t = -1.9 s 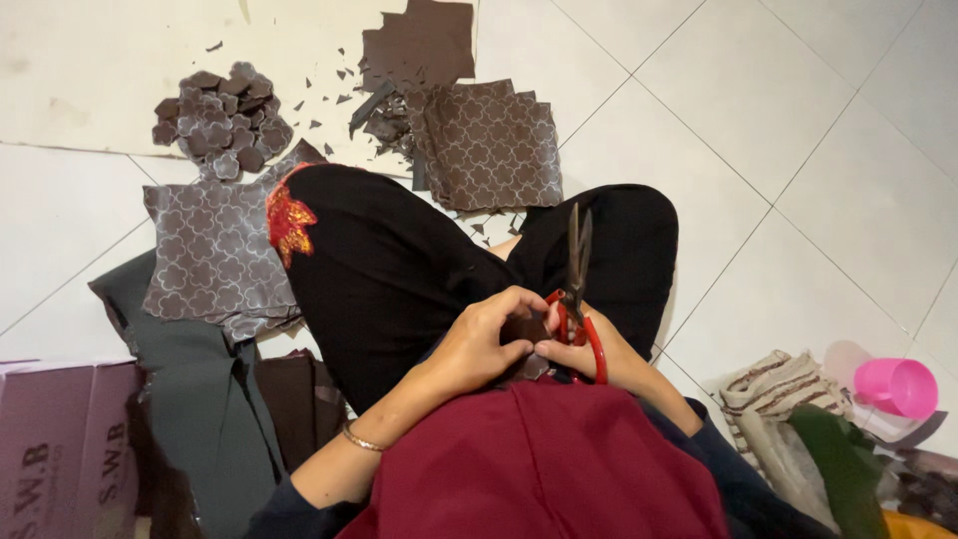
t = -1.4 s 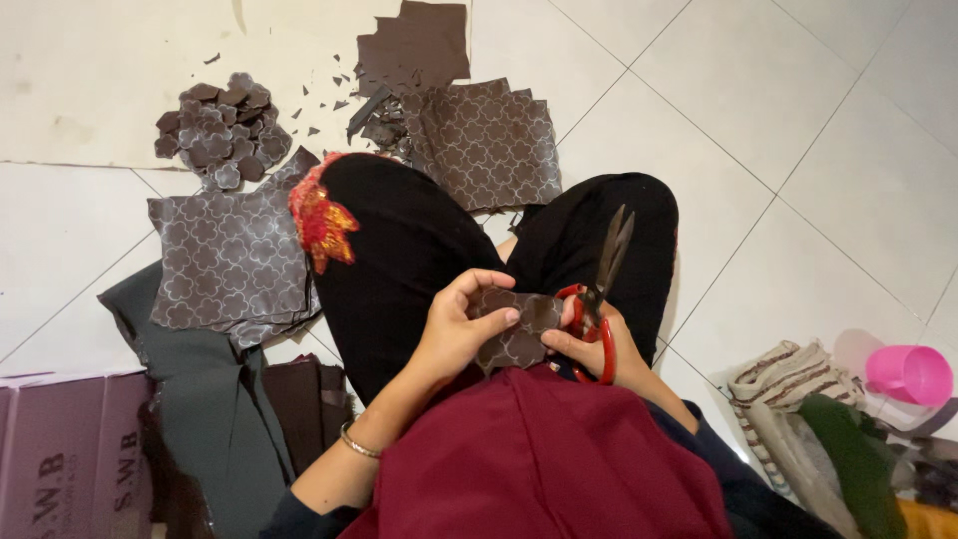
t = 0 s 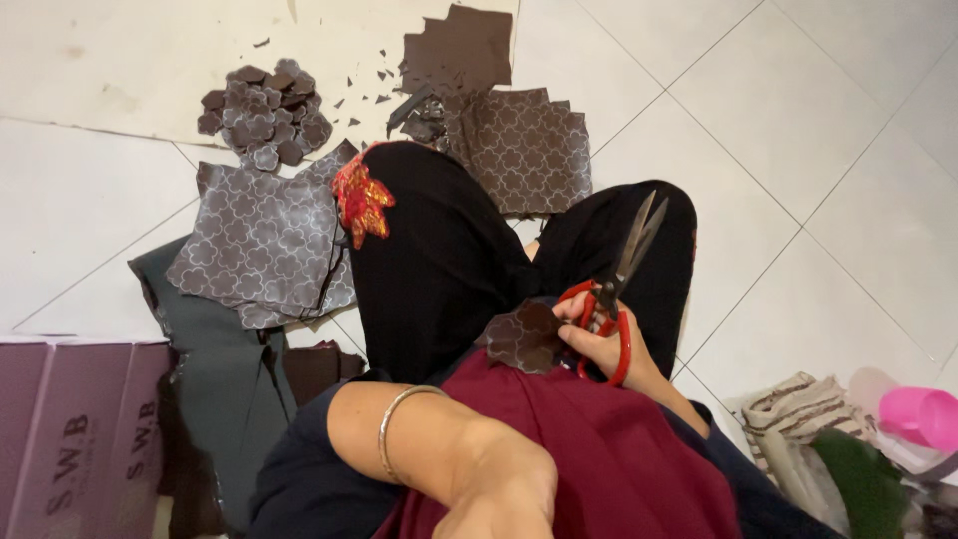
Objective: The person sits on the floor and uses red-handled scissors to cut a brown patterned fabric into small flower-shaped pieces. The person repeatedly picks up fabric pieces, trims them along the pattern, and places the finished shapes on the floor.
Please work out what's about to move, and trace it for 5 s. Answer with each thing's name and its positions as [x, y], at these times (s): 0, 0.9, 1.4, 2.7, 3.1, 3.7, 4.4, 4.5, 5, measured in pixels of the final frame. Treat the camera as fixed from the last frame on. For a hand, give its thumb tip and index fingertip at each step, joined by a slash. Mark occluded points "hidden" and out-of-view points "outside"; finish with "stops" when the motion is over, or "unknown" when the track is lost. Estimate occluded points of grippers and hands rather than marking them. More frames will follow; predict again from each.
red-handled scissors: [612, 287] [696, 201] [727, 209] [750, 172] [702, 195] [673, 214] [738, 192] [729, 197] [591, 249]
brown flower-patterned fabric piece: [524, 337] [542, 209] [561, 210] [558, 241] [550, 225] [533, 224] [524, 236] [512, 236] [477, 217]
right hand: [564, 331]/[575, 315] [590, 231]/[614, 212] [627, 244]/[641, 210] [625, 215]/[646, 192] [595, 248]/[615, 223] [579, 259]/[599, 235] [610, 223]/[640, 213] [600, 234]/[631, 215] [582, 304]/[553, 254]

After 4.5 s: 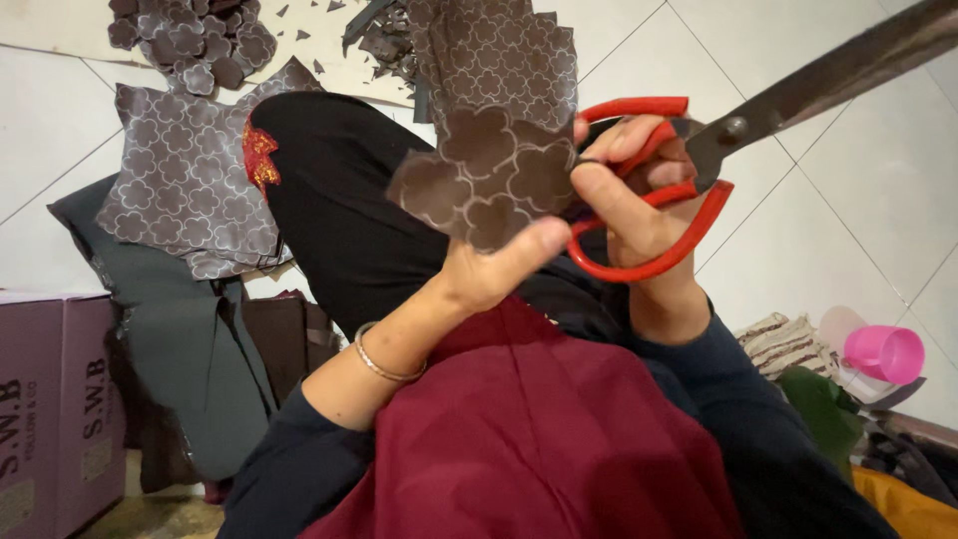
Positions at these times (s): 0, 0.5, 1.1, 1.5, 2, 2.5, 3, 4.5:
red-handled scissors: [728, 132] [574, 190] [557, 206] [556, 207] [559, 206] [559, 208] [554, 210] [586, 210]
brown flower-patterned fabric piece: [486, 177] [446, 155] [456, 165] [456, 169] [470, 177] [466, 182] [446, 173] [458, 161]
left hand: [569, 238]/[559, 153] [508, 163]/[510, 158] [518, 174]/[523, 186] [516, 172]/[523, 180] [526, 178]/[532, 190] [524, 185]/[529, 178] [504, 173]/[509, 169] [520, 185]/[521, 177]
right hand: [583, 174]/[618, 152] [561, 252]/[533, 196] [568, 276]/[512, 213] [584, 274]/[519, 232] [590, 277]/[525, 241] [595, 278]/[517, 209] [596, 281]/[525, 243] [640, 278]/[572, 245]

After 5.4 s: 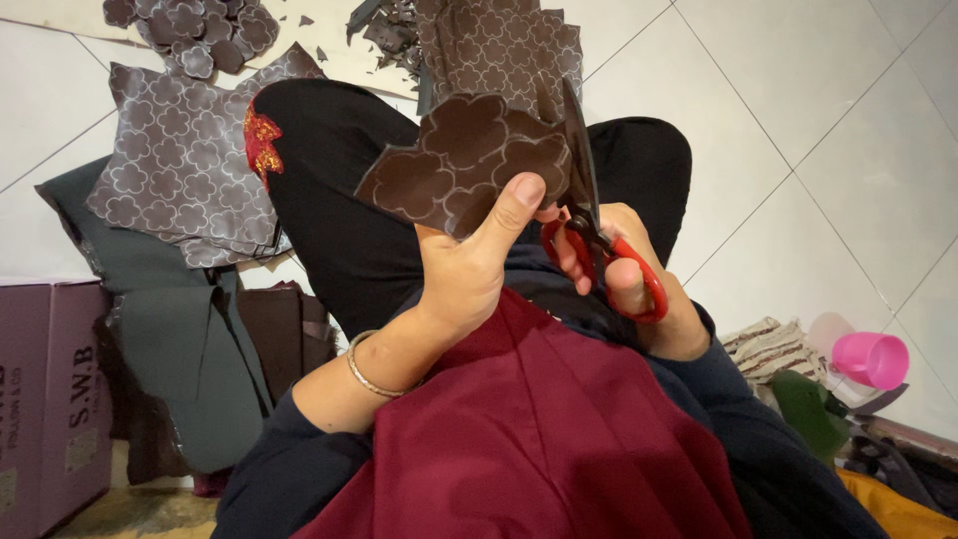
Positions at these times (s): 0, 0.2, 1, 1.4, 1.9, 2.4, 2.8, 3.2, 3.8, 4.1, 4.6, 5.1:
red-handled scissors: [584, 213] [585, 214] [595, 213] [621, 174] [626, 116] [691, 105] [640, 150] [580, 234] [577, 241] stops
brown flower-patterned fabric piece: [467, 162] [466, 162] [475, 162] [469, 146] [516, 151] [570, 90] [493, 68] [466, 61] [481, 71] stops
left hand: [527, 189]/[535, 184] [527, 189]/[532, 182] [533, 192]/[534, 183] [523, 192]/[522, 163] [513, 205]/[533, 158] [524, 176]/[488, 164] [516, 155]/[508, 103] [510, 139]/[482, 83] [524, 150]/[491, 88] [524, 156]/[478, 72] stops
right hand: [643, 275]/[572, 262] [645, 276]/[572, 258] [649, 277]/[589, 264] [637, 239]/[585, 228] [577, 169]/[572, 172] [616, 145]/[606, 141] [598, 193]/[586, 193] [570, 284]/[572, 261] [573, 293]/[567, 271] [578, 293]/[570, 273] [578, 294]/[590, 284] [572, 291]/[579, 278]

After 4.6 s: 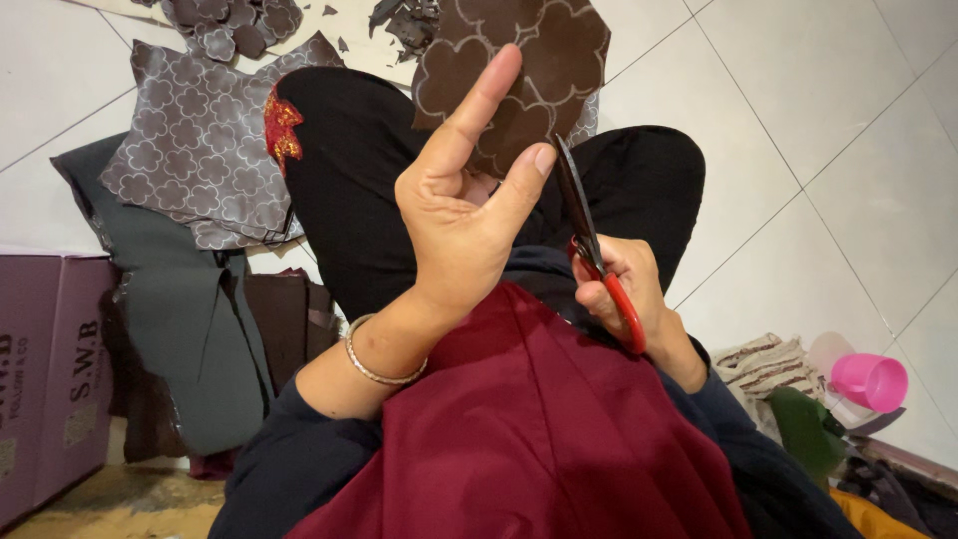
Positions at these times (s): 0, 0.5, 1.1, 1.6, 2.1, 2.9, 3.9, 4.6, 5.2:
red-handled scissors: [588, 247] [582, 244] [581, 239] [580, 232] [572, 229] [572, 229] [624, 238] [612, 243] [610, 244]
brown flower-patterned fabric piece: [510, 75] [506, 75] [513, 77] [515, 76] [512, 83] [511, 85] [505, 63] [531, 71] [535, 75]
left hand: [544, 156]/[502, 75] [541, 158]/[499, 74] [550, 152]/[506, 73] [543, 147]/[508, 82] [548, 150]/[507, 86] [547, 149]/[505, 84] [524, 129]/[505, 56] [530, 152]/[535, 72] [540, 150]/[540, 81]
right hand: [586, 297]/[596, 289] [580, 293]/[586, 283] [578, 289]/[584, 285] [573, 278]/[576, 277] [572, 279]/[569, 280] [573, 280]/[573, 282] [620, 284]/[603, 265] [615, 287]/[613, 283] [614, 292]/[610, 289]

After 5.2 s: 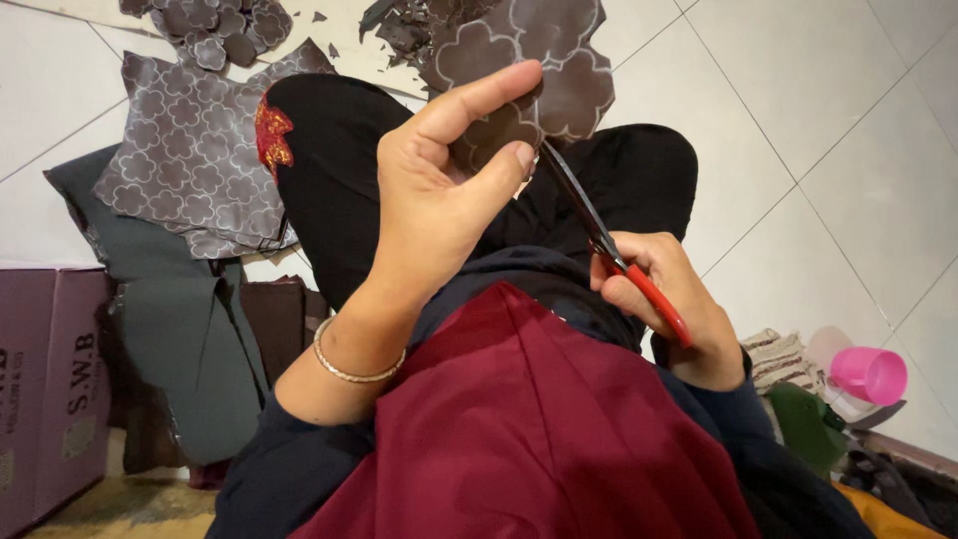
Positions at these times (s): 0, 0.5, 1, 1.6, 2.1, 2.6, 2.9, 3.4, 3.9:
red-handled scissors: [605, 244] [603, 244] [602, 245] [598, 246] [592, 244] [587, 241] [581, 223] stops
brown flower-patterned fabric piece: [524, 78] [536, 82] [546, 90] [548, 92] [546, 91] [542, 90] [537, 78] [539, 95] [546, 96]
left hand: [531, 152]/[529, 84] [532, 167]/[532, 76] [537, 171]/[538, 74] [537, 175]/[536, 78] [533, 176]/[535, 73] [531, 172]/[532, 72] [513, 153]/[507, 56] [64, 273]/[161, 275] [206, 217]/[274, 253]
right hand: [609, 292]/[606, 288] [615, 293]/[602, 288] [614, 292]/[601, 291] [606, 294]/[608, 292] [604, 292]/[596, 292] [598, 286]/[595, 294] [595, 254]/[589, 282] [587, 234]/[578, 273] [586, 236]/[578, 274]

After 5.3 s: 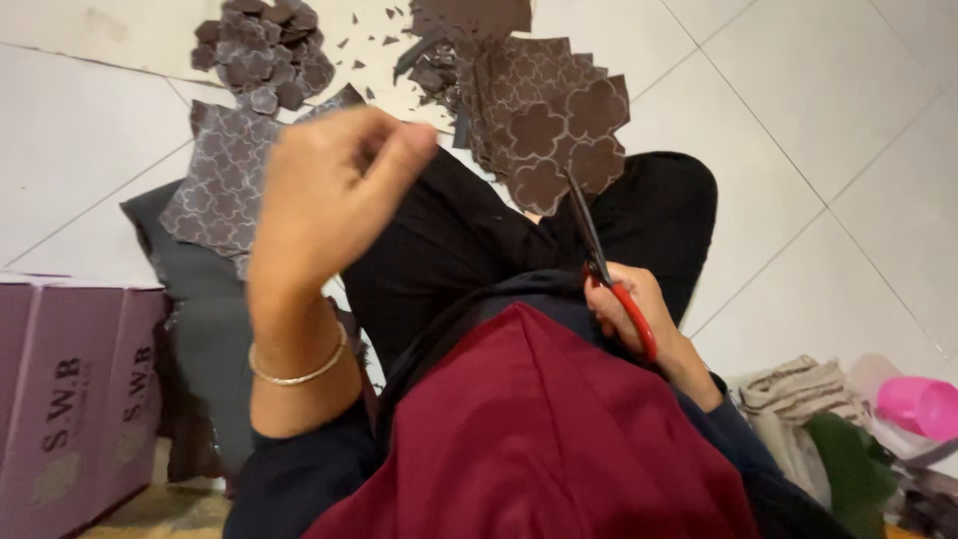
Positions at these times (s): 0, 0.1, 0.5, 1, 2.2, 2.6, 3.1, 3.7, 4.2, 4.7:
red-handled scissors: [596, 260] [596, 268] [596, 273] [610, 278] [608, 295] [607, 292] [605, 284] stops
brown flower-patterned fabric piece: [560, 141] [560, 148] [561, 152] [592, 154] [580, 159] [591, 171] [585, 159] [582, 149] [595, 157] [599, 168]
left hand: [435, 136]/[412, 138] [484, 169]/[467, 144] [504, 286]/[464, 174] [542, 236]/[471, 220] [569, 217]/[564, 155] [578, 226]/[578, 163] [582, 221]/[569, 159] [582, 210]/[565, 143] [577, 210]/[564, 147] [566, 207]/[576, 145]
right hand: [591, 290]/[598, 306] [589, 301]/[600, 311] [591, 313]/[599, 314] [609, 325]/[607, 325] [609, 340]/[615, 338] [611, 337]/[607, 335] [613, 331]/[609, 337] [607, 320]/[600, 337] [608, 320]/[597, 333] [607, 327]/[593, 325]

